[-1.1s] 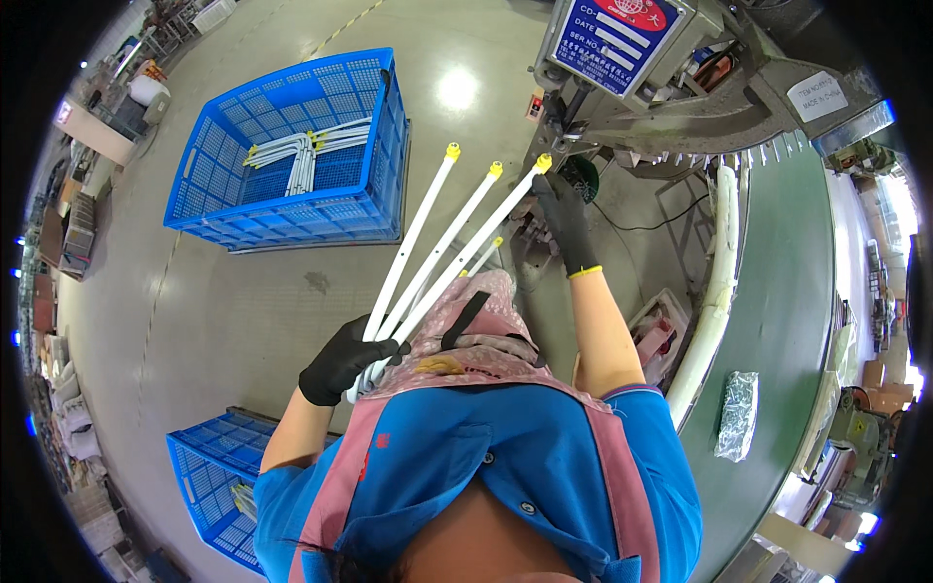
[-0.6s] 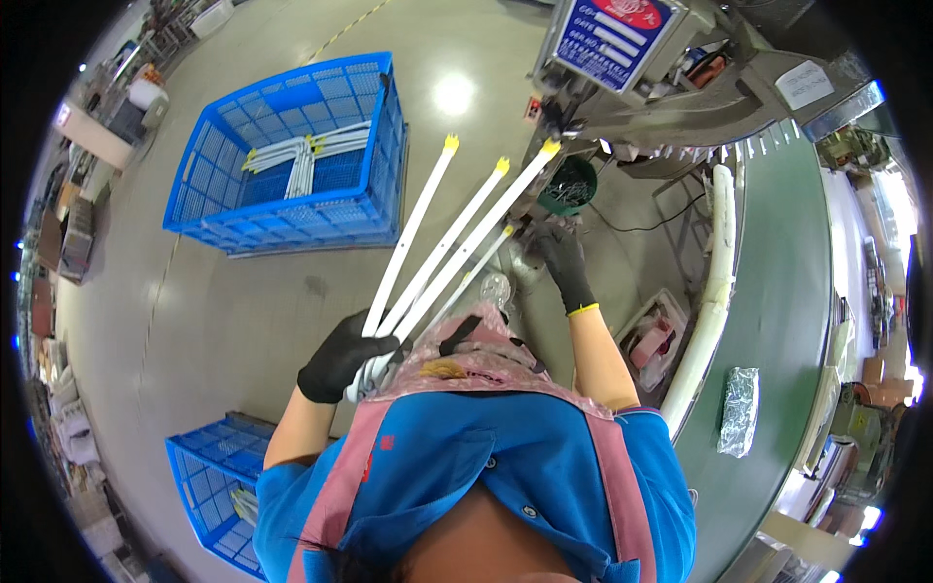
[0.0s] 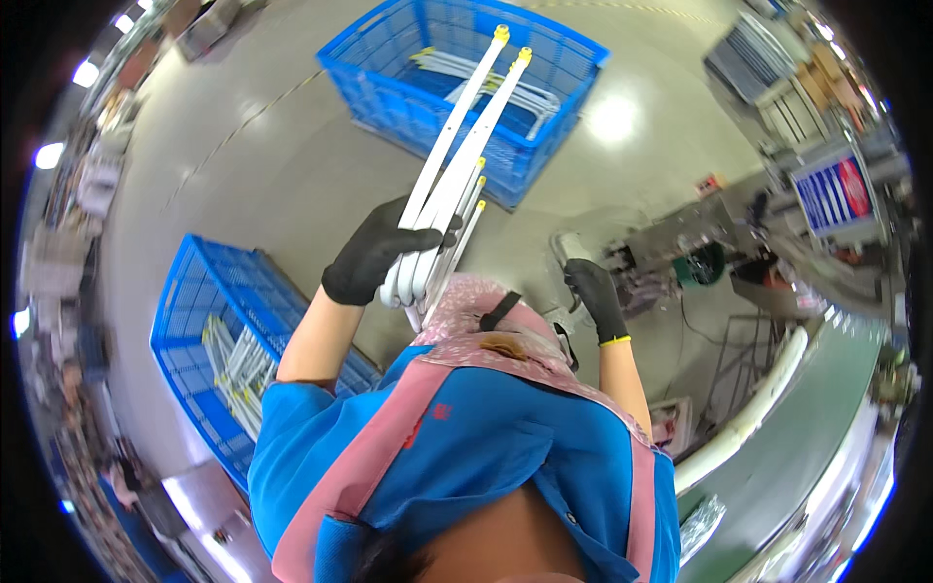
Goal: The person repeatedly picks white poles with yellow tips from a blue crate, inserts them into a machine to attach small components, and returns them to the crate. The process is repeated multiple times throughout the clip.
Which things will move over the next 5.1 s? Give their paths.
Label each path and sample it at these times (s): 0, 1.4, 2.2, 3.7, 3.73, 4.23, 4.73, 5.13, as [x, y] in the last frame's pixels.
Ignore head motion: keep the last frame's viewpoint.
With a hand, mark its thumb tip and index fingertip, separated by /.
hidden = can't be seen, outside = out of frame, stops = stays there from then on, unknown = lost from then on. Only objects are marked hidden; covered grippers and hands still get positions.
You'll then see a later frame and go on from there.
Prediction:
bunch of white U-shaped poles with yellow tips: [437, 211] [231, 385] [234, 376] [222, 368] [224, 364] [211, 332] stops
left hand: [439, 237]/[450, 209] [178, 472]/[177, 452] [225, 476]/[181, 440] [155, 474]/[143, 432] [167, 468]/[154, 438] [191, 429]/[186, 432] [191, 422]/[184, 424] [189, 417]/[183, 420]
right hand: [571, 270]/[566, 267] [267, 346]/[268, 344] [264, 343]/[263, 342] [231, 264]/[230, 264] [229, 258]/[228, 256] [206, 203]/[206, 191] [205, 194]/[207, 181] [203, 193]/[201, 180]

